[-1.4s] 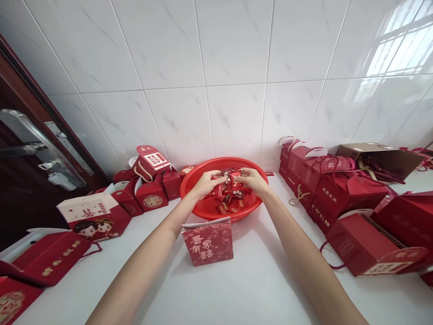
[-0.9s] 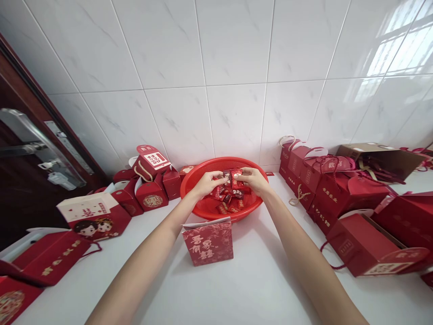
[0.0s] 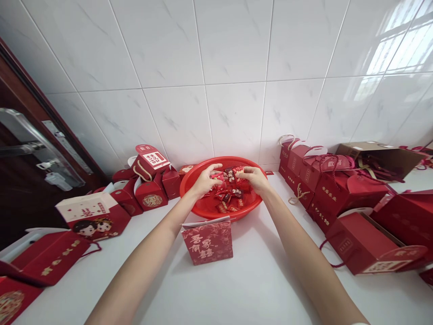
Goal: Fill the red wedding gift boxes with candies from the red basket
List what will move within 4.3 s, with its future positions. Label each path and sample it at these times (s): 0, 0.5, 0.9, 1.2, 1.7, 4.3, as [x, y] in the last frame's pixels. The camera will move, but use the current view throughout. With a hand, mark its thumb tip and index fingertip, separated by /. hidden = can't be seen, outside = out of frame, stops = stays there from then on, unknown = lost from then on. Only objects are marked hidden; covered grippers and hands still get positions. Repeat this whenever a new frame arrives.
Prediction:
bunch of red wrapped candies: [238, 175] [242, 173] [254, 167] [255, 165] [253, 167] [247, 168]
left hand: [222, 182]/[223, 166] [217, 189]/[224, 186] [238, 186]/[246, 177] [239, 183]/[233, 186] [236, 193]/[244, 183] [223, 188]/[221, 185]
right hand: [234, 175]/[238, 175] [237, 169]/[240, 169] [251, 160]/[252, 163] [251, 160]/[253, 163] [250, 161]/[252, 163] [244, 164]/[246, 166]

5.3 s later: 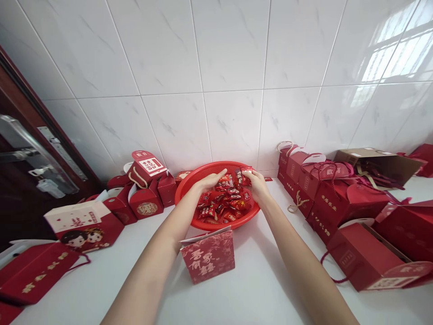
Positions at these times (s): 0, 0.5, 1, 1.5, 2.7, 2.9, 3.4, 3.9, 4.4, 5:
bunch of red wrapped candies: [245, 175] [244, 175] [243, 176] [245, 175] [248, 174] [244, 172] [228, 182] [236, 184] [233, 189] [233, 188]
left hand: [228, 172]/[225, 182] [233, 174]/[231, 181] [238, 175]/[235, 174] [232, 173]/[232, 177] [234, 184]/[233, 183] [222, 173]/[220, 170] [205, 200]/[204, 178] [205, 207]/[206, 194] [207, 215]/[208, 191] [205, 208]/[204, 191]
right hand: [241, 172]/[243, 173] [242, 172]/[243, 174] [241, 172]/[242, 172] [242, 169]/[245, 171] [246, 166]/[249, 168] [241, 164]/[245, 165] [216, 188]/[218, 184] [223, 192]/[224, 186] [222, 200]/[220, 190] [220, 205]/[221, 191]

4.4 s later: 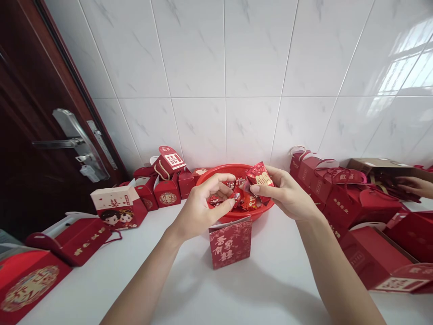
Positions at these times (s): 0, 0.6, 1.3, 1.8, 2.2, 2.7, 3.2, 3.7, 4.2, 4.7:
red floral gift bag: [231, 244] [231, 244] [231, 244] [231, 244] [232, 240] [233, 239] [234, 239] [234, 239] [233, 239] [233, 234]
bunch of red wrapped candies: [260, 180] [261, 179] [260, 179] [264, 177] [261, 185] [245, 196] [241, 197] [241, 196] [241, 212] hidden
left hand: [234, 201]/[235, 182] [234, 194]/[232, 181] [236, 192]/[233, 182] [233, 211]/[234, 208] [227, 224]/[236, 225] [227, 229]/[237, 212] [227, 229]/[236, 214] [227, 230]/[238, 212] [227, 231]/[236, 214] [224, 218]/[236, 205]
right hand: [251, 187]/[247, 180] [251, 190]/[249, 181] [251, 189]/[248, 179] [254, 187]/[251, 179] [252, 198]/[248, 186] [243, 203]/[255, 200] [238, 205]/[249, 203] [234, 202]/[248, 204] [230, 209]/[226, 209] [244, 193]/[240, 190]

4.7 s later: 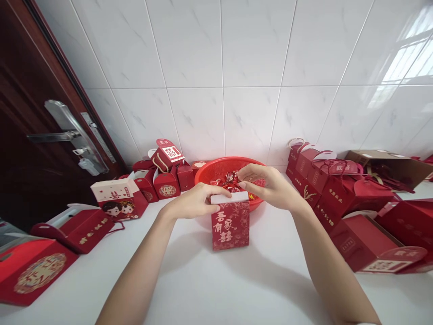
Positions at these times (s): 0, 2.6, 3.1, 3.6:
right hand: [241, 184]/[237, 181] [378, 210]/[375, 206] [293, 225]/[289, 226] [275, 232]/[269, 232]

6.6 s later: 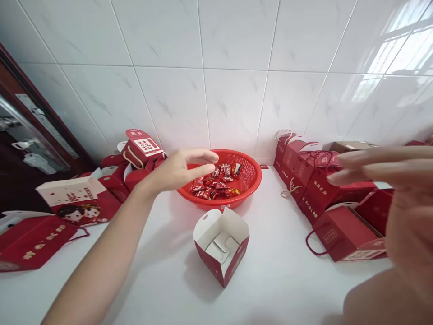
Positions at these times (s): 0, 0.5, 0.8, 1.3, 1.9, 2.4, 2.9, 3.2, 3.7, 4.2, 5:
dark red candy packet: [237, 169] [237, 169] [237, 169] [237, 169] [238, 165] [232, 165] [235, 154] [236, 156] [243, 162] stops
small red wrapped candy: hidden hidden hidden hidden hidden hidden [221, 161] [214, 167] [215, 174] [220, 177] [221, 179]
left hand: [215, 166]/[218, 161] [215, 176]/[216, 171] unknown

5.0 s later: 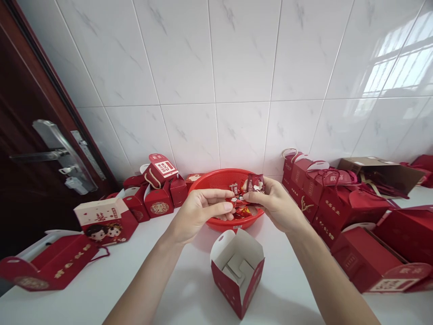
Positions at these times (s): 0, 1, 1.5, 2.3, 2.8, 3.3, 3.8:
left hand: [235, 206]/[235, 195] [237, 206]/[238, 191] [238, 203]/[239, 198] [234, 194]/[239, 197] [235, 193]/[241, 199] [236, 199]/[233, 187] [233, 199]/[234, 189]
right hand: [243, 196]/[245, 192] [243, 193]/[248, 191] [242, 195]/[244, 196] [243, 191]/[250, 192] [242, 192]/[236, 199] [243, 186]/[242, 192] [245, 190]/[244, 190]

